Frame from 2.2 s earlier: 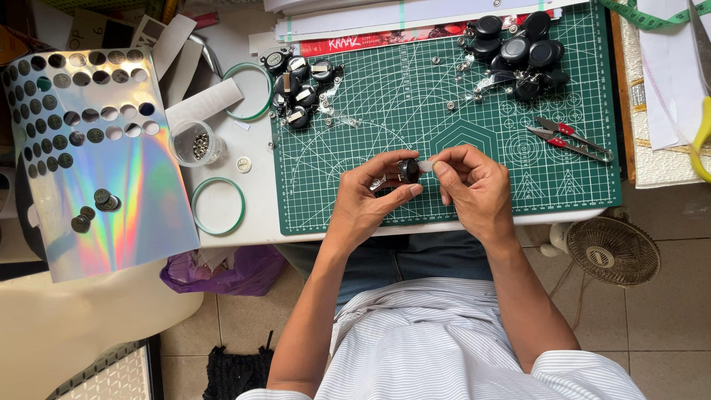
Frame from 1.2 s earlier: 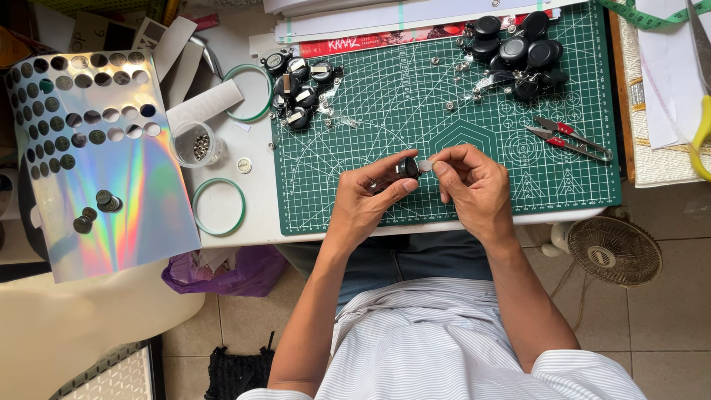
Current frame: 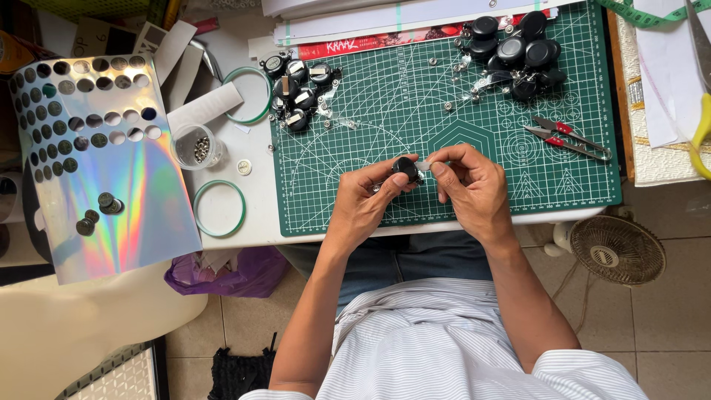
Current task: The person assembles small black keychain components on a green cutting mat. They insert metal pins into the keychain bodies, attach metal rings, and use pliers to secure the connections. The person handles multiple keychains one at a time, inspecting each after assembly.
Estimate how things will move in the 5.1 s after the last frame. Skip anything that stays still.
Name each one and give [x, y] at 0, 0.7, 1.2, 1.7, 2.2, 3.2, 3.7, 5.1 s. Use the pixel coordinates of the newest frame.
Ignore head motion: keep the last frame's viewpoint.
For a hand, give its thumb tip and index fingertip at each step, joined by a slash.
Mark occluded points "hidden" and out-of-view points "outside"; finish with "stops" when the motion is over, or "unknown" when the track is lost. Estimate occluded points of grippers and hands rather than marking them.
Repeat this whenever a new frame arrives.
black round badge reel: [404, 169] [405, 169] [405, 170] [404, 170] [406, 171] [405, 170] [403, 168] [420, 191]
small translucent sticker film: [423, 166] [423, 165] [424, 164] [424, 169] [426, 172] [425, 174] [446, 168] [446, 118]
left hand: [407, 177]/[414, 157] [405, 175]/[415, 159] [405, 175]/[415, 161] [405, 174]/[415, 163] [407, 177]/[413, 164] [408, 177]/[416, 163] [401, 172]/[415, 157] [408, 123]/[407, 106]
right hand: [433, 164]/[430, 164] [436, 167]/[430, 163] [438, 167]/[433, 162] [436, 169]/[433, 170] [438, 174]/[440, 177] [439, 174]/[440, 178] [466, 162]/[465, 168] [457, 111]/[456, 115]

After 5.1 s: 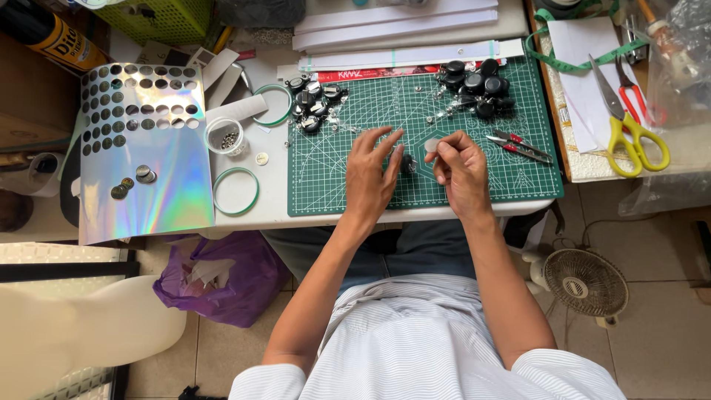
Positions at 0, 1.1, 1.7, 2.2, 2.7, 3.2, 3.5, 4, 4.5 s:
small translucent sticker film: [431, 144] [422, 178] [424, 182] [425, 181] [424, 180] hidden hidden hidden hidden
left hand: [400, 147]/[399, 135] [251, 170]/[248, 167] [261, 168]/[257, 168] [264, 169]/[260, 168] [267, 171]/[255, 161] [275, 181]/[270, 178] [270, 182]/[263, 175] [254, 191]/[253, 184] [405, 186]/[402, 170]
right hand: [440, 139]/[439, 143] [430, 175]/[428, 174] [431, 179]/[428, 175] [433, 179]/[429, 174] [433, 178]/[429, 173] [430, 183]/[422, 176] [417, 191]/[418, 197] [466, 174]/[465, 167] [416, 217]/[427, 184]

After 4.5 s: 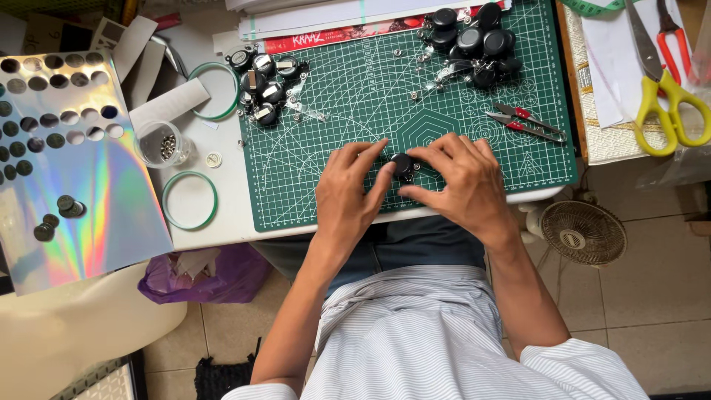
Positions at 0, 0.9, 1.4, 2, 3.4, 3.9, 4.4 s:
black round badge reel: [401, 164] [417, 166] [418, 165] [435, 168] stops
left hand: [389, 165]/[384, 146] [412, 172]/[411, 160] [407, 165]/[408, 156] [422, 171]/[429, 156] [421, 167]/[425, 151] [421, 164]/[426, 150] [427, 170]/[432, 156]
right hand: [404, 194]/[414, 155] [418, 174]/[419, 161] [458, 139]/[448, 152] [433, 157]/[436, 158] [448, 144]/[440, 151] [434, 151]/[436, 151] [438, 153]/[443, 156]

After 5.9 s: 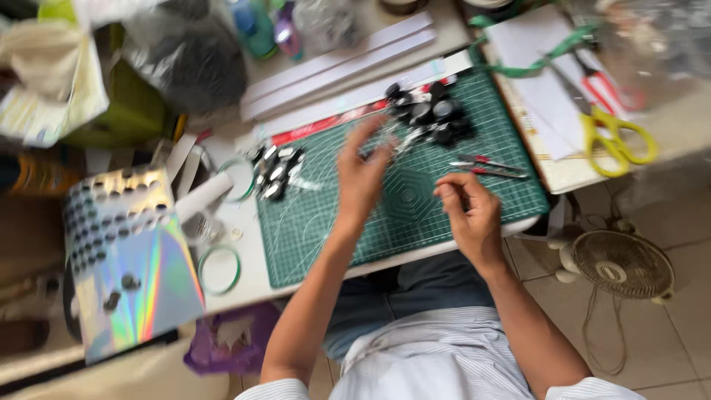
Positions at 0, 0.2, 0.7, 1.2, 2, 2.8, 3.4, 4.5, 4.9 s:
black badge reel with silver center: hidden hidden hidden [330, 130] [363, 157] [352, 182] [369, 119] [342, 107] [332, 115]
red and black thread snips: [489, 167] [489, 167] [489, 167] [489, 167] [489, 167] [525, 184] [524, 171] [376, 102] [347, 124]
left hand: [395, 140]/[383, 115] [384, 194]/[396, 193] [326, 138]/[316, 119] [329, 111]/[342, 104] [363, 137]/[379, 144] [362, 184]/[354, 170] [358, 118]/[367, 95] [332, 115]/[341, 92] [326, 127]/[326, 100]
right hand: [443, 186]/[440, 184] [465, 182]/[461, 181] [489, 166]/[487, 169] [501, 155]/[498, 157] [497, 168]/[502, 163] [531, 197]/[542, 184] [526, 169]/[539, 152] [393, 97]/[388, 72] [355, 134]/[351, 99]

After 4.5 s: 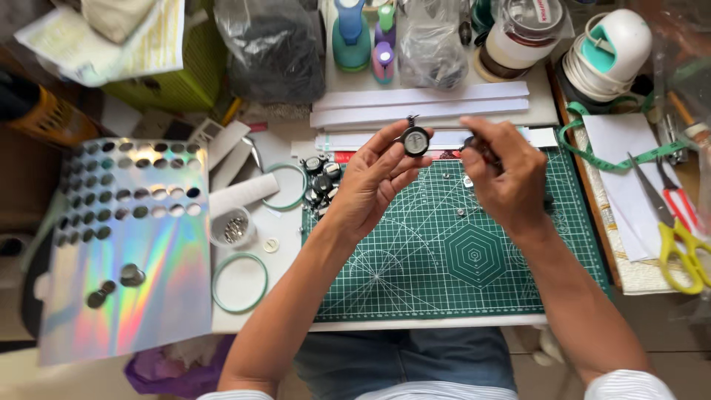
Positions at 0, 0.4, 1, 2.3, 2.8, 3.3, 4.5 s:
black badge reel with silver center: [414, 141] [400, 146] [402, 153] [401, 158] [401, 159] [403, 160] [403, 165]
red and black thread snips: [484, 152] [457, 167] [451, 167] [448, 168] stops
left hand: [398, 145]/[408, 125] [387, 155]/[391, 127] [393, 165]/[397, 138] [393, 173]/[394, 144] [393, 175]/[391, 147] [393, 176]/[392, 149] [393, 180]/[393, 156]
right hand: [467, 146]/[467, 122] [422, 172]/[430, 136] [419, 177]/[424, 139] [414, 180]/[418, 144] [416, 178]/[422, 145] [419, 180]/[424, 150] [418, 182]/[424, 154]

